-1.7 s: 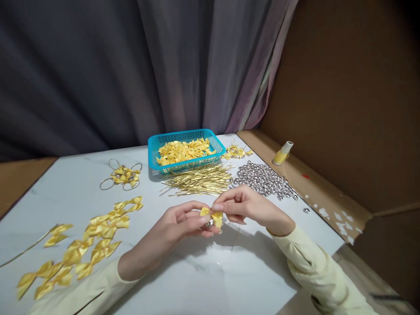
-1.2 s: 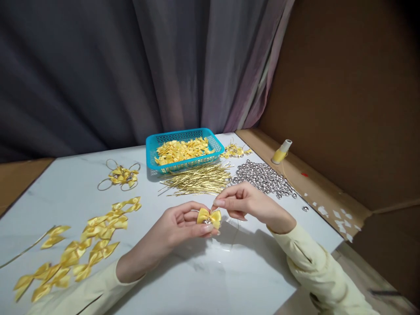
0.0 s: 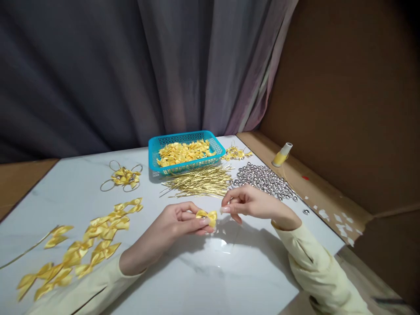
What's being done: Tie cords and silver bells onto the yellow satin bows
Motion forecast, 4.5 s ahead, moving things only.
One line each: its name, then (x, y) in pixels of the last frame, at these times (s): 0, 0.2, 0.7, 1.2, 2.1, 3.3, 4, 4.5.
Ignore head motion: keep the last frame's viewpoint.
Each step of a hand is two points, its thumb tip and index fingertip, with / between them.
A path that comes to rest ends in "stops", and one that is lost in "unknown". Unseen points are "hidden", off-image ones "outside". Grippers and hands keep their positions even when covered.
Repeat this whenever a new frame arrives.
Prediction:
yellow satin bow: (207, 217) (206, 215) (200, 208) (202, 217) (204, 225) (202, 230) (203, 229) (205, 233)
silver bell: hidden hidden hidden (198, 217) (200, 226) (197, 230) (197, 228) (199, 232)
thin gold cord: (224, 229) (227, 218) (279, 212) (303, 195) (279, 181) (219, 231) (215, 228) (212, 223)
left hand: (213, 218)/(206, 223) (211, 217)/(206, 220) (204, 209)/(200, 213) (208, 220)/(203, 221) (207, 230)/(202, 228) (206, 234)/(192, 229) (208, 232)/(194, 229) (209, 236)/(197, 233)
right hand: (222, 212)/(224, 215) (239, 219)/(235, 215) (343, 216)/(336, 229) (341, 162)/(315, 190) (313, 149)/(319, 142) (226, 205)/(217, 218) (229, 206)/(215, 218) (233, 210)/(219, 222)

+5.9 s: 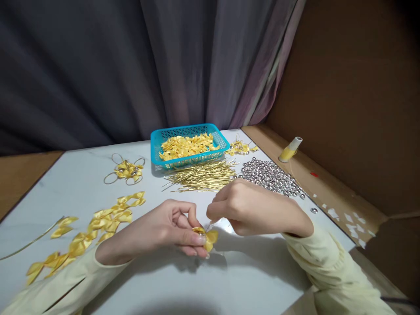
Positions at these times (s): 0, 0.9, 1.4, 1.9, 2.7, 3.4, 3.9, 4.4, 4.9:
yellow satin bow: (207, 237) (207, 230) (205, 236) (203, 245) (200, 245) (199, 240) (197, 240) (193, 238) (187, 217)
silver bell: (202, 234) (198, 232) (195, 236) (191, 246) (186, 247) (186, 243) (183, 246) (177, 245) (173, 225)
thin gold cord: (210, 225) (209, 218) (207, 219) (208, 223) (202, 223) (199, 218) (196, 219) (191, 221) (200, 194)
left hand: (210, 241)/(198, 237) (211, 221)/(198, 226) (208, 221)/(204, 229) (207, 234)/(206, 241) (205, 233)/(204, 242) (202, 230)/(196, 237) (203, 231)/(199, 235) (199, 220)/(192, 234) (188, 200)/(185, 212)
right hand: (232, 211)/(216, 223) (237, 208)/(218, 216) (236, 209)/(219, 219) (225, 205)/(214, 225) (204, 217)/(206, 223) (194, 211)/(202, 210) (192, 211)/(204, 215) (204, 211)/(201, 225) (220, 191)/(217, 182)

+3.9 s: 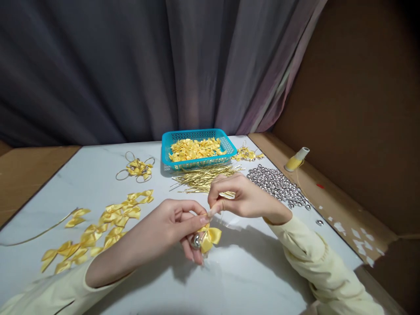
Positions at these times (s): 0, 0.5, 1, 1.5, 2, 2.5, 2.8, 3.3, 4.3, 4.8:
yellow satin bow: (209, 236) (205, 234) (201, 213) (202, 211) (203, 213) (199, 213) (200, 211) (200, 208) (207, 219) (209, 217)
silver bell: (196, 241) (190, 239) (188, 220) (189, 219) (188, 222) (188, 220) (187, 218) (187, 215) (191, 230) (192, 231)
thin gold cord: (209, 216) (204, 218) (215, 192) (215, 233) (214, 227) (211, 229) (220, 215) (217, 235) (207, 249) (214, 247)
left hand: (215, 228)/(211, 232) (212, 217)/(204, 230) (203, 197)/(199, 209) (203, 195)/(200, 205) (203, 201)/(200, 209) (203, 197)/(201, 209) (202, 199)/(198, 207) (199, 195)/(196, 202) (208, 211)/(206, 212) (208, 208)/(207, 211)
right hand: (206, 209)/(217, 213) (216, 210)/(214, 222) (236, 190)/(234, 182) (214, 195)/(217, 174) (205, 197)/(204, 204) (216, 209)/(203, 221) (228, 182)/(215, 175) (254, 232)/(243, 214) (205, 225)/(198, 227) (208, 219)/(204, 223)

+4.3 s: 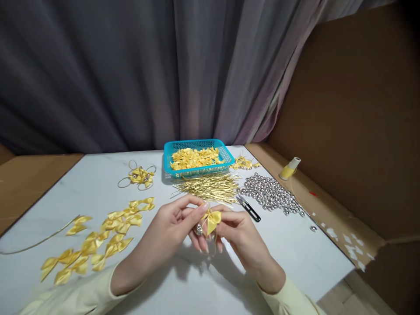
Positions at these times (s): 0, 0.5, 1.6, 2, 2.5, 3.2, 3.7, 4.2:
yellow satin bow: (212, 220) (213, 219) (219, 226) (219, 228) (214, 219) (213, 216) (213, 223) (213, 228)
silver bell: (198, 229) (198, 230) (203, 239) (203, 239) (190, 246) (210, 250) (193, 254) (177, 258)
thin gold cord: (213, 247) (218, 245) (212, 256) (214, 258) (208, 246) (211, 232) (228, 207) (232, 210)
left hand: (212, 212)/(211, 214) (213, 210)/(211, 213) (219, 217)/(219, 222) (217, 219)/(217, 223) (209, 207)/(209, 214) (210, 205)/(208, 210) (210, 206)/(208, 219) (213, 210)/(209, 222)
right hand: (210, 226)/(204, 227) (212, 221)/(209, 225) (216, 224)/(213, 231) (215, 226)/(214, 237) (204, 230)/(208, 239) (223, 215)/(222, 220) (240, 203)/(240, 208) (251, 209)/(251, 215)

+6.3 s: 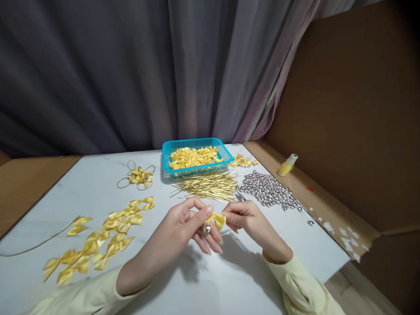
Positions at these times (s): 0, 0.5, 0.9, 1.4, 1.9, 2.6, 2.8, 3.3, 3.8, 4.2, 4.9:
yellow satin bow: (217, 220) (216, 213) (222, 215) (225, 211) (225, 214) (222, 210) (221, 210) (222, 212) (225, 213) (226, 218) (221, 206)
silver bell: (205, 229) (208, 219) (215, 221) (218, 221) (221, 221) (218, 218) (218, 218) (220, 220) (222, 222) (221, 219) (219, 214)
thin gold cord: (222, 214) (224, 212) hidden hidden hidden (227, 225) (227, 225) hidden hidden hidden (224, 237)
left hand: (217, 206)/(210, 219) (218, 200)/(213, 211) (222, 209)/(215, 217) (227, 209)/(224, 219) (224, 211)/(221, 228) (222, 207)/(222, 222) (222, 208)/(222, 223) (224, 212)/(223, 227) (221, 216)/(219, 231) (226, 217)/(221, 239) (220, 209)/(212, 229)
right hand: (221, 214)/(225, 226) (229, 200)/(227, 212) (211, 230)/(221, 228) (221, 222)/(231, 226) (221, 229)/(229, 229) (226, 216)/(236, 231) (225, 216)/(233, 231) (222, 220)/(226, 231) (228, 223)/(224, 221) (224, 233)/(229, 231) (227, 218)/(228, 234)

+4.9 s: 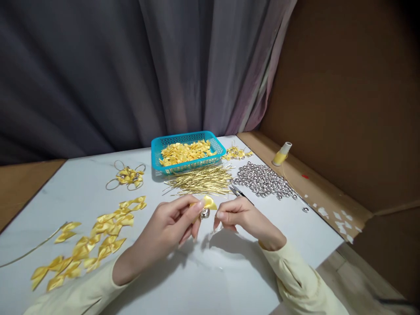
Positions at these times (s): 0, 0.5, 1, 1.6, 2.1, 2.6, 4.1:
yellow satin bow: (207, 204) (208, 207) (208, 207) (212, 218) (214, 213) (208, 208) (203, 203)
silver bell: (205, 213) (208, 216) (206, 217) (208, 220) (211, 223) (206, 216) (201, 210)
left hand: (205, 207)/(199, 229) (207, 208)/(203, 228) (209, 209)/(204, 230) (211, 213)/(204, 238) (213, 215)/(208, 233) (207, 207)/(201, 228) (202, 201)/(194, 222)
right hand: (214, 216)/(217, 231) (209, 221)/(222, 232) (219, 200)/(215, 220) (212, 230)/(219, 227) (215, 226)/(220, 229) (213, 225)/(215, 213) (202, 227)/(223, 232)

